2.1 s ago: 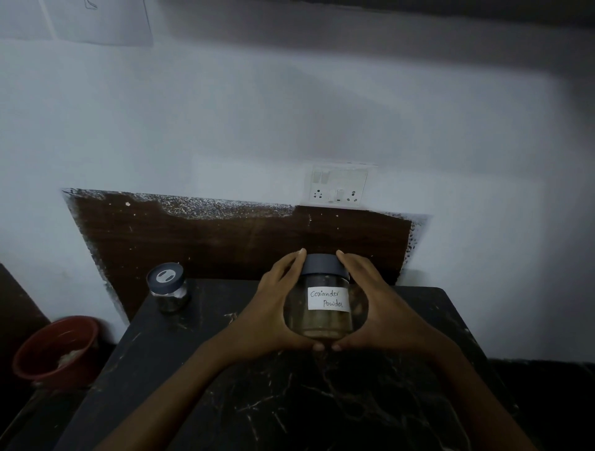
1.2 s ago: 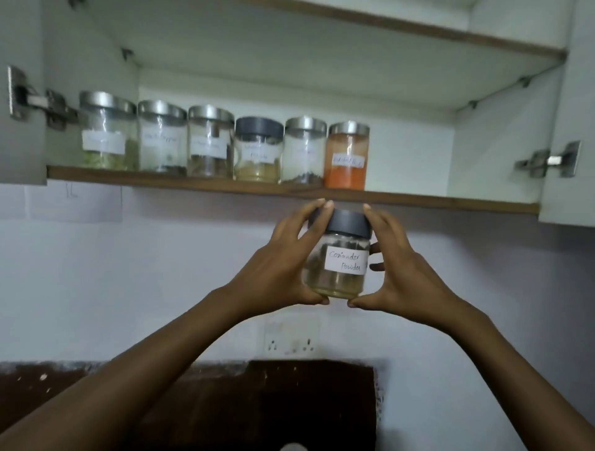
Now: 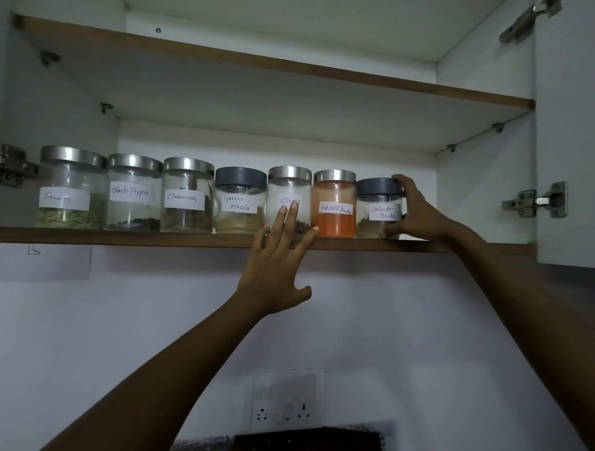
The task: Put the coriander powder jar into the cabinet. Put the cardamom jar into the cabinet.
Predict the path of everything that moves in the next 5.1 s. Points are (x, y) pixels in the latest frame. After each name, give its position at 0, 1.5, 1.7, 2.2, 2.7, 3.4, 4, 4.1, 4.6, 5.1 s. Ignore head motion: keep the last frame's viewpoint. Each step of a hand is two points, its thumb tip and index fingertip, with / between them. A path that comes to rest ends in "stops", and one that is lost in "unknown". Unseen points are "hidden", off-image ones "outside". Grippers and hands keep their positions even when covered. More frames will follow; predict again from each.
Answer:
left hand: (313, 284)/(313, 222) outside outside outside outside outside outside outside outside outside
right hand: (383, 234)/(389, 179) outside outside outside outside outside outside outside outside outside

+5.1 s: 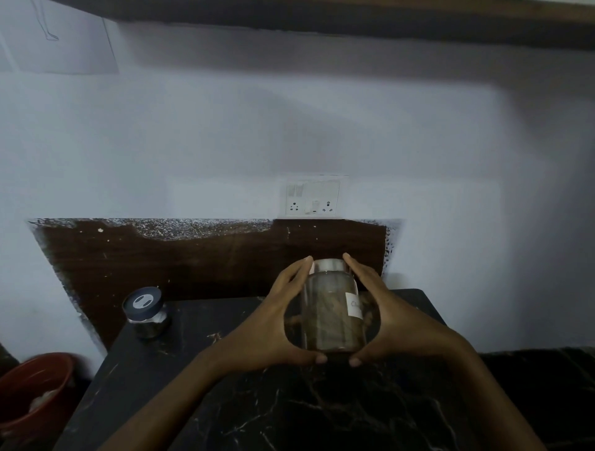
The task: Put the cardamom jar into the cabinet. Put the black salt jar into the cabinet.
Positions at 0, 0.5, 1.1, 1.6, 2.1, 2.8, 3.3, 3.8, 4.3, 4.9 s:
cinnamon jar with steel lid: (332, 307) (327, 303) (330, 300) (400, 214) outside outside outside outside hidden hidden
left hand: (330, 358)/(314, 252) (325, 357)/(306, 252) (328, 356)/(312, 252) (385, 274)/(384, 158) (473, 67)/outside (398, 83)/outside (405, 75)/outside (299, 104)/(310, 101) (146, 265)/(157, 262) (136, 313)/(139, 304)
right hand: (345, 364)/(342, 252) (342, 358)/(340, 252) (344, 354)/(346, 245) (400, 275)/(411, 161) (520, 75)/outside outside outside (390, 100)/(384, 99) (194, 288)/(189, 284) (170, 319)/(164, 308)

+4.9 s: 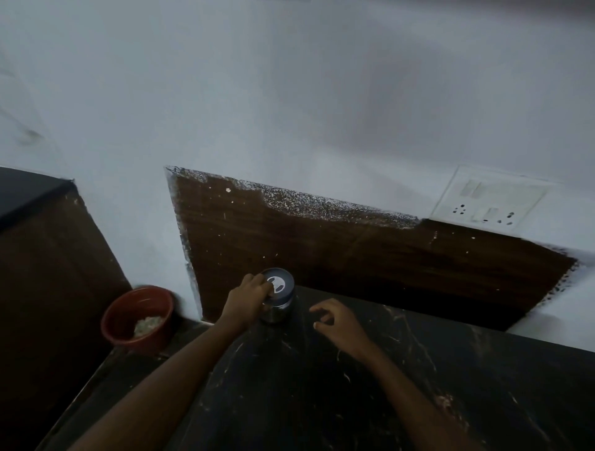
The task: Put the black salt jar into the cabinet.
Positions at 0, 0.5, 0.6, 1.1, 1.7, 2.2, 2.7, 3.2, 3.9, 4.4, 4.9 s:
black pepper jar with grey lid: (277, 296) (300, 316) (306, 330) (330, 431) outside outside outside outside outside outside outside
left hand: (270, 300)/(272, 290) (291, 299)/(290, 296) (298, 303)/(297, 301) (339, 419)/(350, 355) outside/(348, 401) outside/(367, 411) outside/(395, 401) outside/(399, 380) outside/(410, 383) outside/(418, 371) outside
right hand: (313, 323)/(306, 307) (319, 361)/(328, 289) (322, 390)/(335, 293) outside/(360, 370) outside/(368, 397) outside/(386, 401) outside/(414, 382) outside/(435, 380) outside/(433, 376) outside/(455, 382) outside

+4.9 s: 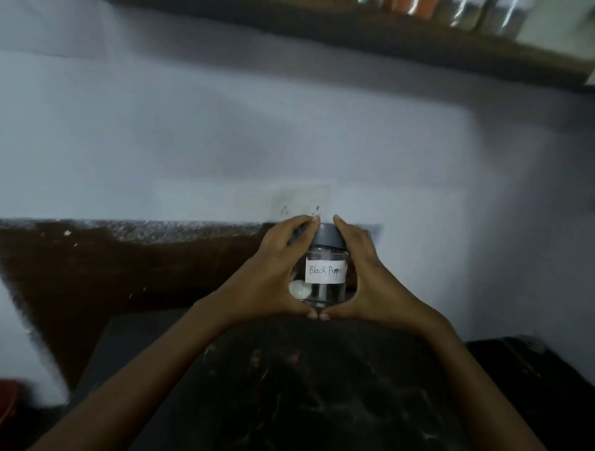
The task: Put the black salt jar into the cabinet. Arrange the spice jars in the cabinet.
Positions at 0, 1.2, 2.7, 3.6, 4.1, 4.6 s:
black pepper jar with grey lid: (322, 266) outside outside hidden hidden hidden
left hand: (322, 315)/(319, 215) (424, 110)/(452, 23) (406, 78)/(429, 36) outside outside outside
right hand: (318, 314)/(335, 216) (552, 54)/outside (520, 28)/outside outside outside outside

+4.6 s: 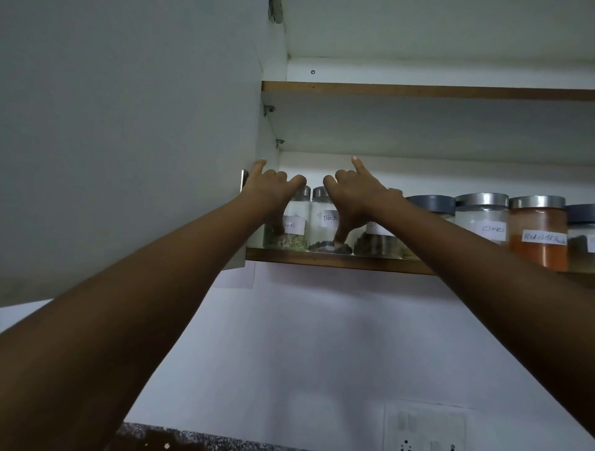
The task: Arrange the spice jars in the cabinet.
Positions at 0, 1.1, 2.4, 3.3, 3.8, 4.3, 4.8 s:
black pepper jar with steel lid: (330, 221) (320, 227) (316, 228) (324, 238) stops
garam masala jar with grey lid: (431, 210) (431, 210) (431, 210) (431, 210) (424, 229) (424, 229) (409, 230)
left hand: (285, 233)/(300, 180) (281, 216)/(290, 192) (295, 208)/(293, 199) (362, 152)/(361, 152) (395, 223)/(385, 182) (379, 244)/(382, 186) (367, 245)/(370, 195)
right hand: (330, 242)/(326, 182) (318, 241)/(314, 194) (319, 237)/(310, 198) (331, 198)/(332, 197) (423, 223)/(428, 186) (435, 247)/(431, 203) (416, 246)/(412, 203)

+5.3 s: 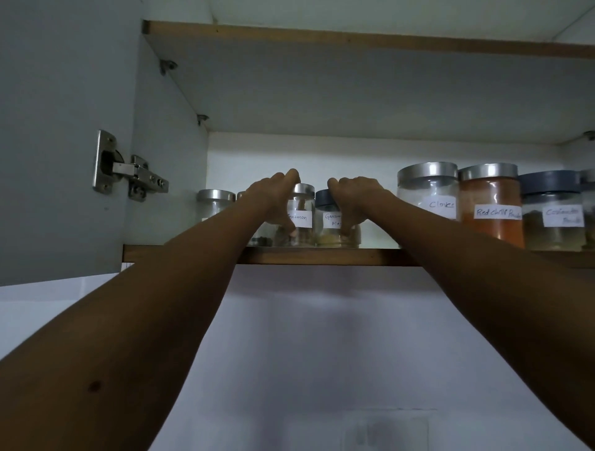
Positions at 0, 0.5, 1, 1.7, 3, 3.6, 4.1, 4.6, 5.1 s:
cloves jar with steel lid: (429, 197) (429, 197) (429, 197) (429, 197) (429, 197) (427, 211) (421, 210) (391, 215) (371, 220)
red chilli powder jar: (491, 205) (491, 205) (491, 205) (491, 205) (491, 205) (492, 211) (487, 211) (445, 216) (413, 221)
left hand: (293, 234)/(294, 186) (287, 229)/(290, 191) (284, 231)/(291, 188) (302, 186)/(298, 178) (332, 210)/(320, 218) (470, 187)/(436, 158) (440, 219)/(426, 164) (405, 227)/(396, 176) (381, 231)/(375, 187)
right hand: (340, 233)/(335, 191) (339, 230)/(325, 200) (339, 225)/(327, 202) (324, 195)/(331, 191) (487, 168)/(480, 163) (480, 189)/(481, 169) (497, 220)/(479, 179) (452, 223)/(436, 185) (417, 222)/(404, 192)

